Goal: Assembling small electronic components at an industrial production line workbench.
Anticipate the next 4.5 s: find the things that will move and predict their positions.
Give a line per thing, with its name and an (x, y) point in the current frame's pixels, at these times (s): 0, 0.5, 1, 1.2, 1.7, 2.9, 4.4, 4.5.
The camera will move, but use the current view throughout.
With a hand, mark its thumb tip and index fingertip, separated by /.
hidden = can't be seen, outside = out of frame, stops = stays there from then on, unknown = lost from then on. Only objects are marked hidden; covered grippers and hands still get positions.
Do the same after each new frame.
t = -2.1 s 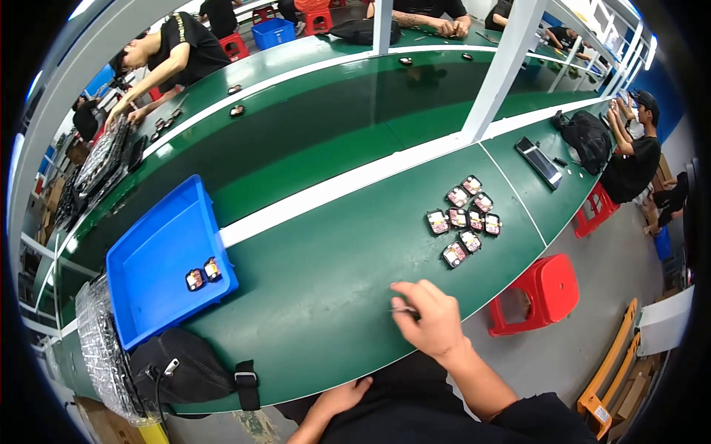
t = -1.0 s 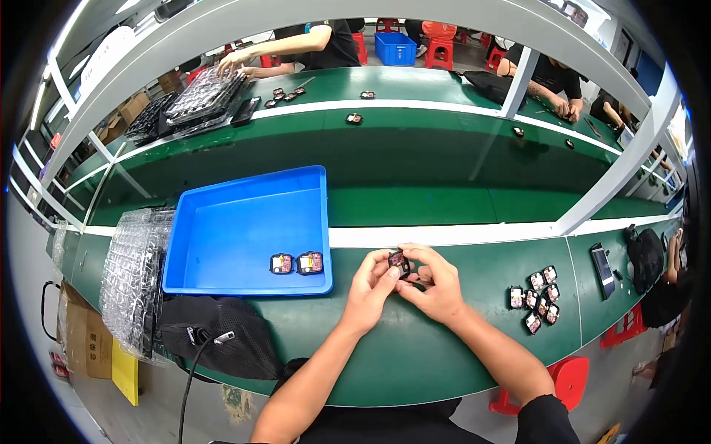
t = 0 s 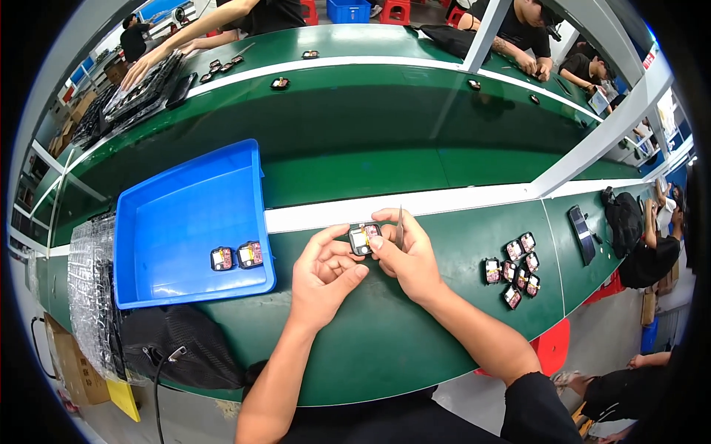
small black electronic module: (364, 239) (335, 245) (336, 255) (337, 251) (353, 249) (341, 242) stops
metal tweezers: (400, 230) (378, 233) (370, 249) (366, 253) (381, 236) (368, 247) stops
left hand: (362, 266)/(344, 226) (342, 256)/(333, 223) (321, 239)/(329, 219) (318, 241)/(328, 214) (358, 264)/(348, 215) (344, 254)/(330, 224) (351, 253)/(340, 220) (351, 253)/(340, 220)
right hand: (373, 239)/(369, 223) (375, 246)/(364, 220) (362, 257)/(359, 234) (359, 259)/(357, 237) (365, 244)/(359, 235) (363, 253)/(363, 239) (368, 248)/(366, 241) (368, 248)/(366, 241)

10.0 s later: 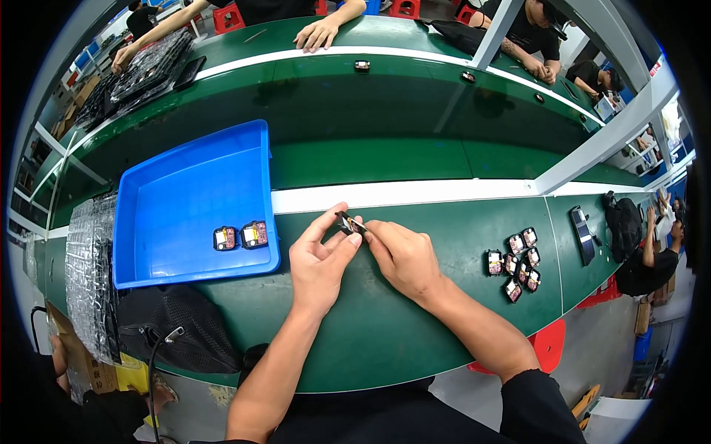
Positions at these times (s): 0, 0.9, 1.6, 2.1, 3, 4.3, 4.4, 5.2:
small black electronic module: (350, 224) (345, 224) (346, 225) (357, 230) (362, 235) stops
metal tweezers: (366, 228) (378, 227) (375, 231) (386, 227) stops
left hand: (356, 237)/(344, 206) (354, 240)/(338, 204) (354, 239)/(339, 203) (362, 246)/(355, 211) (368, 251)/(363, 215) unknown

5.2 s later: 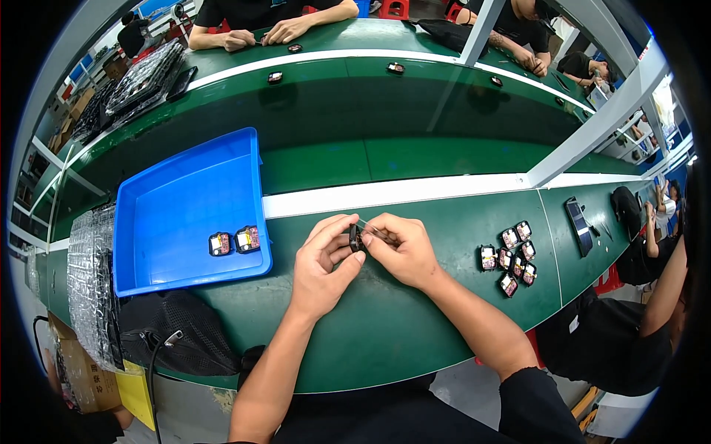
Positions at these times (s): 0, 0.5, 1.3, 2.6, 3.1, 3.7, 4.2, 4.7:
left hand: (361, 255)/(355, 216) (361, 257)/(357, 217) (366, 262)/(367, 223) (366, 267)/(368, 228) unknown
right hand: (366, 239)/(366, 238) (364, 236)/(364, 235) (366, 228)/(366, 235) (368, 234)/(371, 239) (367, 231)/(368, 238) (366, 235)/(367, 240) (368, 238)/(367, 240) (367, 231)/(368, 220)

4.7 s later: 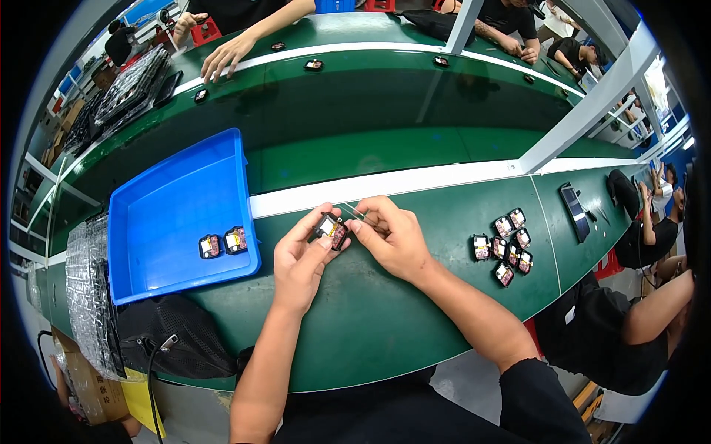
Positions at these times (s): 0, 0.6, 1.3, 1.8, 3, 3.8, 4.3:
small black electronic module: (331, 231) (312, 234) (316, 230) stops
metal tweezers: (360, 215) (355, 229) (347, 233) stops
left hand: (327, 236)/(329, 205) (316, 229)/(316, 213) (322, 231)/(317, 203) (324, 231)/(318, 198) (321, 230)/(317, 197) (323, 230)/(319, 198) (318, 228)/(321, 201)
right hand: (355, 225)/(356, 214) (349, 235)/(346, 219) (347, 240)/(342, 224) stops

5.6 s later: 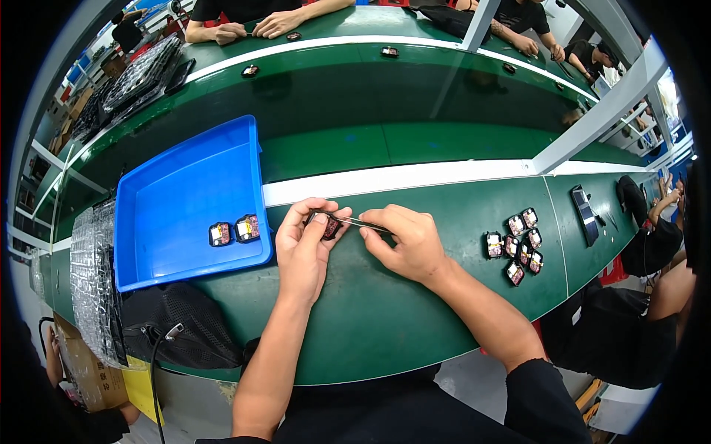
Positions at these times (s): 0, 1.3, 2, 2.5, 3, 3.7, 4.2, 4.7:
metal tweezers: (361, 223) (360, 226) (363, 228) (365, 229) (367, 232) (369, 223) (366, 224) (383, 208)
right hand: (365, 229)/(364, 218) (364, 230)/(359, 219) (362, 232)/(359, 221) (361, 233)/(358, 221) (362, 236)/(357, 223) (365, 229)/(365, 213) (364, 229)/(362, 218) (378, 211)/(378, 198)

